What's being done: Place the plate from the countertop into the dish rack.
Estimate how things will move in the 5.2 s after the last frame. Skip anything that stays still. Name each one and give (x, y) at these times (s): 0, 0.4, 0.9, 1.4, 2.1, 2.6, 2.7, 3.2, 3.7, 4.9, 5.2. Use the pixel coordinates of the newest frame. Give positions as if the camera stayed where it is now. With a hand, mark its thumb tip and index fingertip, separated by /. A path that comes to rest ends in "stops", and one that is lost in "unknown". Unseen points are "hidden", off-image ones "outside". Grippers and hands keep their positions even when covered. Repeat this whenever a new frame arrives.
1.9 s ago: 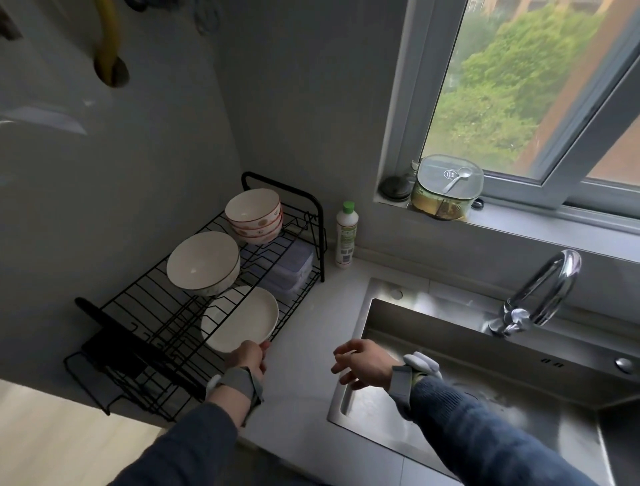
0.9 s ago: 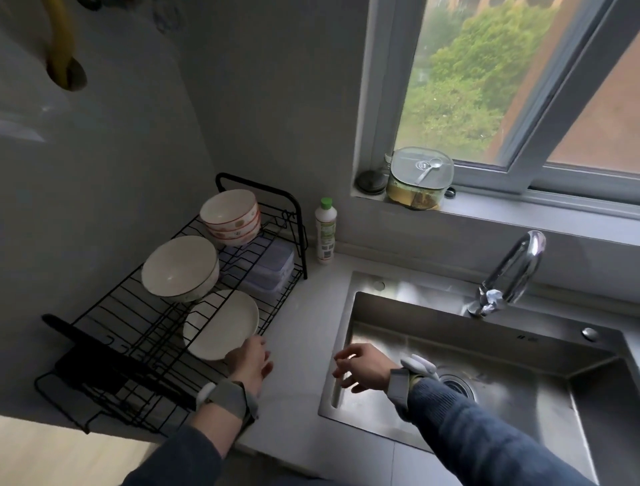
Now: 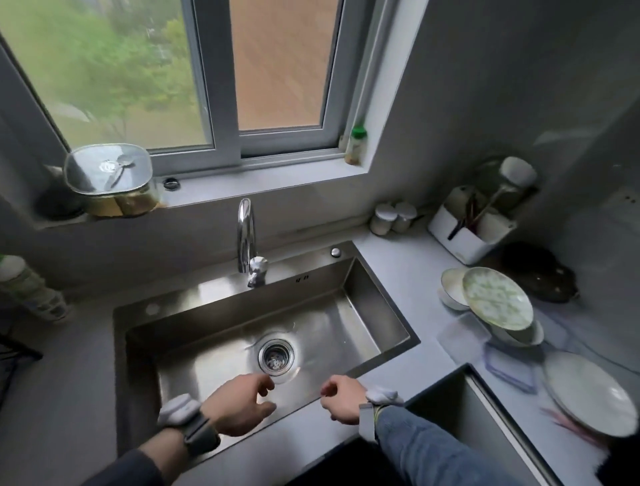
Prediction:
green floral plate: (497, 298) (497, 298) (497, 298) (500, 297) (477, 280) (351, 289) (314, 304) (196, 355) (139, 369) (31, 420) (18, 430)
white bowl with dark rim: (454, 288) (454, 288) (454, 288) (454, 288) (426, 280) (303, 360) (261, 395) (61, 485) outside outside outside
left hand: (276, 402)/(275, 386) (377, 346)/(368, 337) (452, 304)/(440, 298) (453, 307)/(451, 294) (437, 298)/(422, 297) (322, 383)/(307, 391) (285, 417)/(268, 430) outside outside outside outside
right hand: (324, 400)/(323, 400) (395, 359)/(393, 357) (480, 324)/(478, 335) (506, 324)/(498, 329) (495, 310)/(488, 311) (377, 308)/(373, 313) (345, 322)/(341, 328) (238, 372)/(233, 382) (194, 383)/(191, 394) (124, 399)/(111, 418) (119, 406)/(106, 426)

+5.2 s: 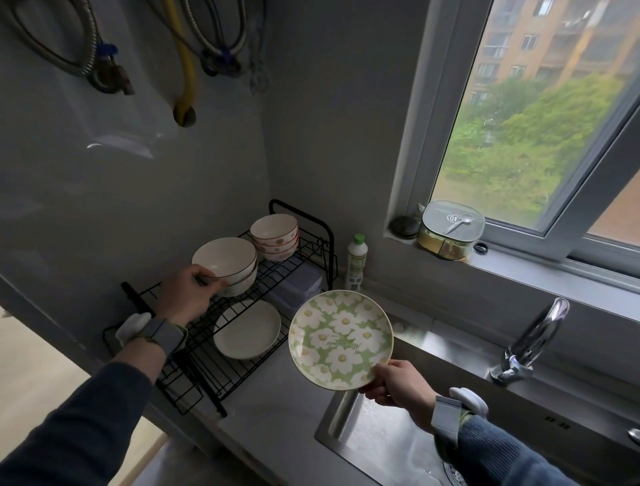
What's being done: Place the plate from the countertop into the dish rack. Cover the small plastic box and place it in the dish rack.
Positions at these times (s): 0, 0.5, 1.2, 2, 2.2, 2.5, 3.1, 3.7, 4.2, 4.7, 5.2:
green floral plate: (340, 340) (326, 341) (297, 354) (245, 332) (244, 328) (244, 327) (250, 328) hidden hidden hidden hidden
left hand: (228, 280)/(216, 282) (247, 298)/(229, 285) (271, 382)/(279, 390) (246, 360)/(257, 361) (243, 356)/(256, 357) (246, 355)/(256, 357) (347, 428)/(336, 414) outside outside outside outside
right hand: (375, 375)/(361, 380) (362, 376)/(348, 381) (342, 388)/(343, 399) (356, 404)/(348, 403) (359, 405)/(351, 402) (362, 401)/(354, 402) (410, 461)/(401, 460) outside outside outside outside

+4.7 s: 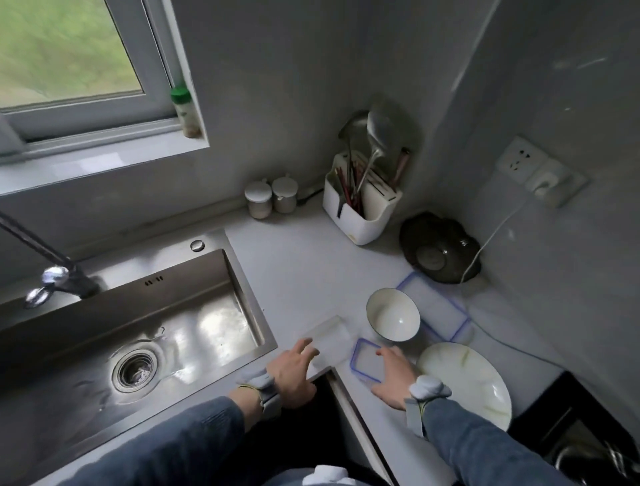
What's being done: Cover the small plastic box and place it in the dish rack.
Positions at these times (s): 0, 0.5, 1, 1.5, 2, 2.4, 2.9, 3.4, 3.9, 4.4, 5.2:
small clear plastic box: (326, 343) (309, 353) (301, 362) (314, 359) (297, 363) (300, 357) (298, 358) (301, 359) (302, 359) (305, 355) (308, 355)
small blue-rimmed lid: (368, 361) (369, 362) (360, 350) (331, 355) (298, 356) (300, 351) (297, 352) (301, 353) (302, 354) (304, 351) (307, 352)
left hand: (312, 381)/(318, 350) (287, 370)/(292, 360) (285, 363)/(290, 348) (303, 334)/(299, 321) (268, 347)/(262, 355) (274, 349)/(264, 352) (273, 353)/(260, 353) (275, 349)/(269, 355) (274, 350)/(275, 362) (293, 378)/(287, 321) (291, 386)/(287, 340)
right hand: (371, 385)/(376, 354) (379, 390)/(387, 340) (381, 366)/(376, 366) (342, 351)/(332, 342) (321, 357)/(322, 339) (324, 348)/(326, 334) (327, 347)/(330, 332) (323, 347)/(337, 360) (320, 352)/(333, 364) (310, 376)/(316, 321) (311, 378)/(313, 336)

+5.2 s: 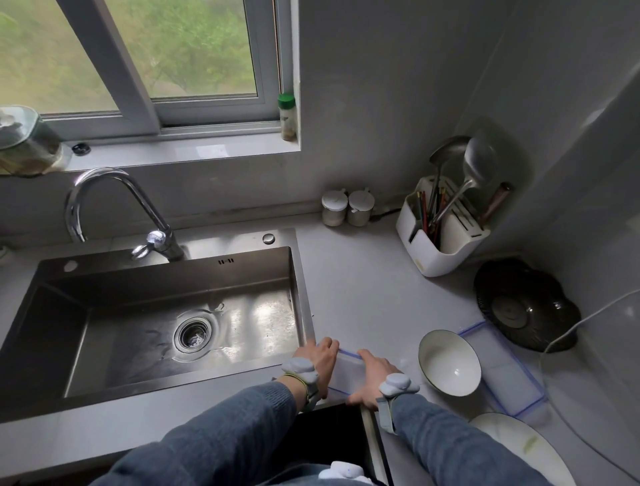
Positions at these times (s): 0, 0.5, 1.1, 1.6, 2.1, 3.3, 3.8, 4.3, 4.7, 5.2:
small clear plastic box: (347, 375) (330, 377) (248, 359) (97, 331) outside outside outside outside outside outside
small blue-rimmed lid: (347, 372) (330, 374) (248, 356) (97, 327) outside outside outside outside outside outside
left hand: (323, 401)/(331, 353) (309, 399)/(314, 343) (241, 385)/(217, 326) (86, 354)/(60, 303) outside outside outside outside outside outside
right hand: (345, 401)/(357, 358) (337, 402)/(345, 345) (262, 382)/(263, 322) (111, 357)/(126, 296) outside outside outside outside outside outside

